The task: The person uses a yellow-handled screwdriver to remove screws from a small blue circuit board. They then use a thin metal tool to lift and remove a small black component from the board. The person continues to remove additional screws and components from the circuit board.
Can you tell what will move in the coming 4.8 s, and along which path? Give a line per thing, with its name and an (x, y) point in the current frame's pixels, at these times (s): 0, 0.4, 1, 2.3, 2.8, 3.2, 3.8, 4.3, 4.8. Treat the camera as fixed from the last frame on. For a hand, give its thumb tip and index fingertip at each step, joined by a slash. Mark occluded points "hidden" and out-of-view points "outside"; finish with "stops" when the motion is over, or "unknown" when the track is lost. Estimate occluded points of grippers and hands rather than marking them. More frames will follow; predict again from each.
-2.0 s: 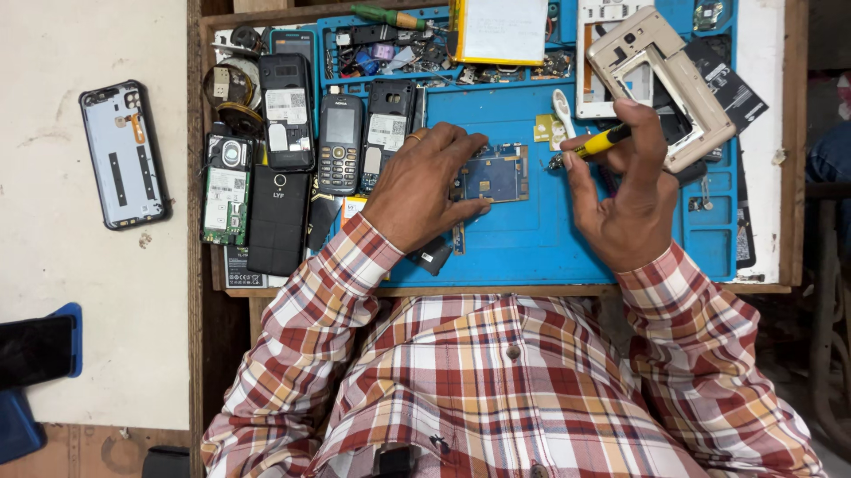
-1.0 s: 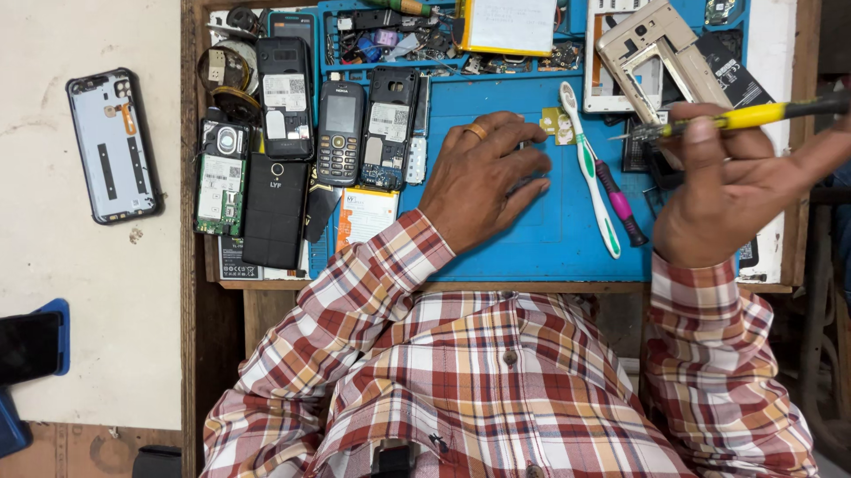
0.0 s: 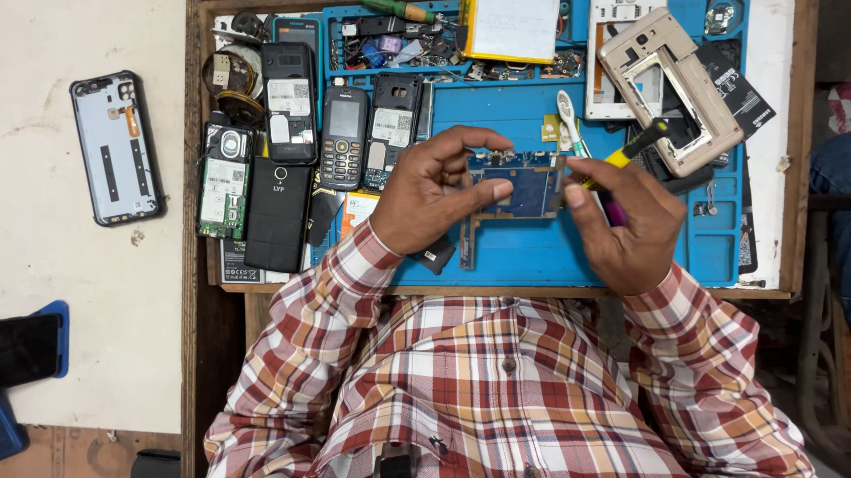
blue circuit board: (516, 189) (514, 193) (561, 169) (492, 145) (499, 148) (502, 156) (500, 153) (513, 160) (518, 166)
yellow-handled screwdriver: (617, 161) (594, 166) (637, 176) (618, 225) (581, 241) (588, 234) (601, 230) (611, 226) (631, 216)
left hand: (504, 188)/(508, 145) (499, 187)/(509, 145) (529, 233)/(524, 141) (472, 163)/(478, 91) (485, 161)/(492, 104) (484, 166)/(496, 118) (481, 164)/(494, 125) (490, 174)/(510, 137) (496, 177)/(518, 151)
right hand: (576, 185)/(580, 161) (559, 199)/(567, 184) (587, 200)/(598, 193) (572, 201)/(584, 186) (551, 217)/(556, 201) (555, 212)/(558, 193) (569, 206)/(573, 189) (573, 203)/(578, 192) (587, 196)/(587, 190)

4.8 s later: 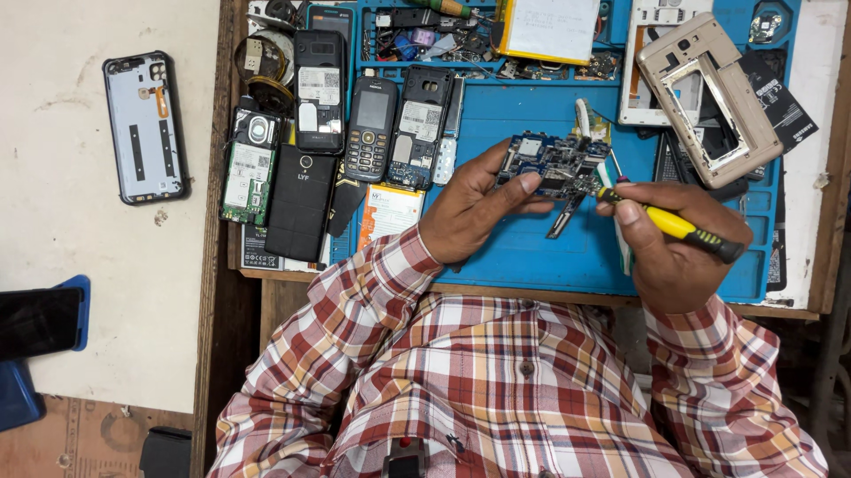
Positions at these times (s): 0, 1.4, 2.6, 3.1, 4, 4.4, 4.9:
blue circuit board: (553, 166) (531, 145) (545, 149) (538, 142) (528, 147) (534, 155) (538, 152)
yellow-handled screwdriver: (669, 223) (624, 247) (596, 248) (570, 249) (645, 235) (627, 248) (618, 251)
left hand: (531, 176)/(554, 151) (500, 144)/(523, 127) (509, 150)/(542, 149) (505, 148)/(536, 140) (524, 166)/(526, 128) (528, 175)/(534, 136) (528, 172)/(533, 130)
right hand: (625, 201)/(623, 194) (589, 221)/(595, 205) (570, 215)/(572, 200) (548, 220)/(552, 209) (610, 200)/(626, 184) (595, 218)/(604, 200) (588, 219)/(596, 206)

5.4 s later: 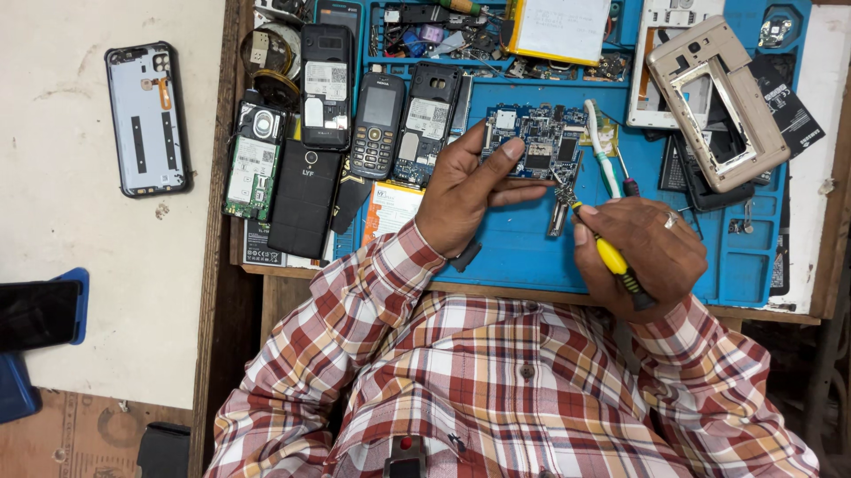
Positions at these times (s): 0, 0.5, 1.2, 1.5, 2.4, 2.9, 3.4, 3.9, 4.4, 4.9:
blue circuit board: (535, 143) (540, 147) (554, 166) (557, 172) (539, 149) (541, 150) (541, 144) (555, 150) (548, 142) (536, 135)
yellow-handled screwdriver: (610, 255) (617, 253) (655, 243) (660, 241) (655, 242) (634, 245) (629, 248) (604, 252) (572, 252) (578, 257)
left hand: (513, 147)/(532, 132) (518, 151)/(536, 129) (541, 186)/(554, 151) (546, 190)/(561, 165) (533, 178)/(536, 133) (533, 178)/(538, 130) (509, 147)/(534, 139) (522, 160)/(545, 127) (515, 156)/(543, 139) (502, 143)/(531, 143)
right hand: (586, 226)/(590, 212) (583, 224)/(587, 210) (616, 213)/(619, 204) (617, 214)/(619, 207) (618, 212)/(625, 199) (598, 215)/(606, 202) (593, 220)/(597, 202) (576, 218)/(582, 206) (554, 218)/(560, 206) (554, 228)/(559, 223)

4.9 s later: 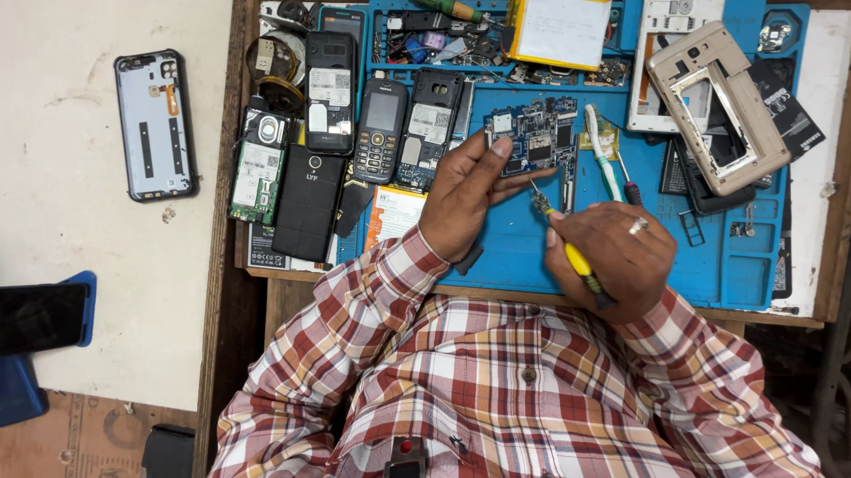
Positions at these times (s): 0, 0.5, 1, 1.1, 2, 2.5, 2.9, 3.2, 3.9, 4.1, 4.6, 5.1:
blue circuit board: (533, 138) (537, 143) (532, 147) (530, 148) (534, 155) (548, 170) (542, 164) (532, 141) (567, 151) stops
yellow-handled screwdriver: (576, 259) (586, 253) (617, 254) (614, 255) (614, 253) (646, 243) (659, 239) (674, 208) (649, 208) stops
left hand: (499, 146)/(529, 146) (503, 145)/(527, 148) (512, 153)/(528, 142) (524, 167)/(528, 140) (530, 175)/(535, 149) (545, 188)/(547, 161) (539, 185)/(542, 158) (506, 150)/(523, 137) (501, 131)/(530, 153) (504, 139)/(532, 140) (504, 145)/(532, 133) (515, 156)/(531, 144)
right hand: (551, 230)/(557, 225) (560, 225)/(564, 211) (584, 224)/(590, 208) (584, 227)/(590, 211) (588, 224)/(591, 210) (607, 217)/(608, 205) (619, 209)/(622, 198) (638, 189)/(632, 174) (617, 188)/(606, 191) (616, 184)/(605, 193) (617, 183)/(607, 192) (611, 182)/(609, 187)

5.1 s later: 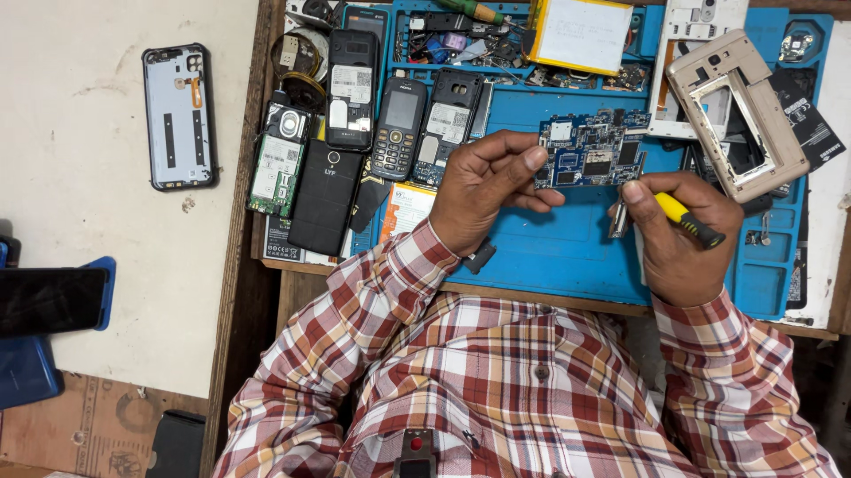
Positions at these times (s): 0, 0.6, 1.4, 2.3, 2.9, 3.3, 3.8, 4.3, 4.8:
blue circuit board: (592, 150) (586, 153) (594, 180) (594, 183) (582, 153) (586, 144) (588, 148) (567, 125) (573, 120)
yellow-handled screwdriver: (670, 207) (664, 213) (680, 210) (679, 211) (651, 211) (666, 204) (666, 203) (656, 204) (662, 200)
left hand: (534, 157)/(550, 147) (554, 185)/(546, 109) (565, 198)/(571, 125) (566, 198)/(571, 128) (546, 168)/(542, 102) (517, 143)/(539, 110) (525, 146)/(553, 131) (504, 127)/(527, 114) (510, 135)/(530, 112)
right hand: (630, 187)/(628, 192) (629, 193)/(630, 191) (642, 187)/(651, 178) (640, 188)/(651, 177) (618, 199)/(616, 191) (627, 191)/(622, 184) (626, 188)/(621, 179) (623, 194)/(617, 176) (613, 194)/(632, 167)

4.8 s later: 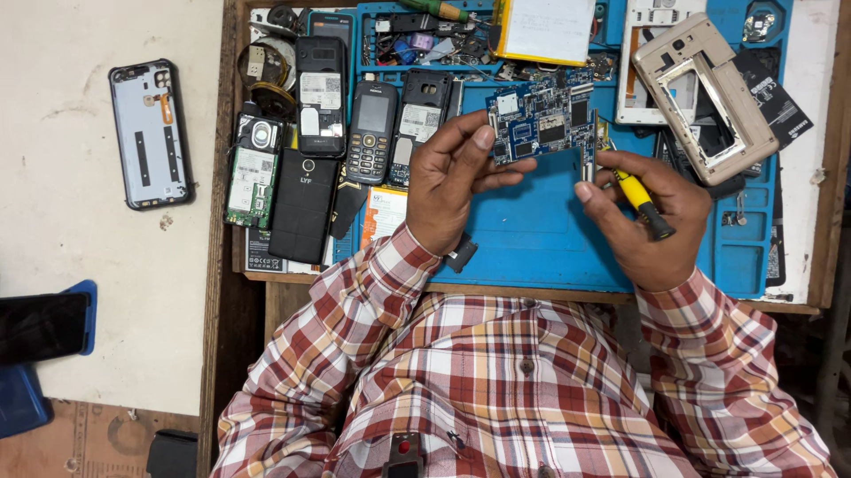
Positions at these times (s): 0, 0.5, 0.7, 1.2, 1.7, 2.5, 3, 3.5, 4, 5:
blue circuit board: (543, 118) (549, 130) (549, 132) (552, 141) (533, 125) (556, 162) (527, 173) stops
yellow-handled screwdriver: (634, 191) (628, 197) (623, 199) (623, 201) (636, 199) (636, 207) (635, 214) (620, 223) (610, 230) (599, 236)
black backless phone with exposed blue board: (420, 122) (420, 122) (420, 122) (420, 122) (420, 122) (420, 122) (420, 122) (422, 129) (390, 126) hidden
left hand: (481, 137)/(500, 113) (500, 154)/(515, 125) (502, 157)/(518, 126) (514, 166)/(520, 122) (472, 131)/(497, 119) (491, 152)/(484, 115) (378, 149)/(363, 134) (429, 195)/(411, 175) (360, 158)/(362, 148) (471, 145)/(412, 121)
right hand: (586, 188)/(603, 161) (595, 181)/(605, 152) (596, 178)/(606, 149) (601, 177)/(611, 149) (602, 182)/(598, 165) (589, 199)/(592, 201) (584, 195)/(598, 196) (568, 203)/(583, 202) (559, 215)/(573, 206) (554, 224)/(559, 212)

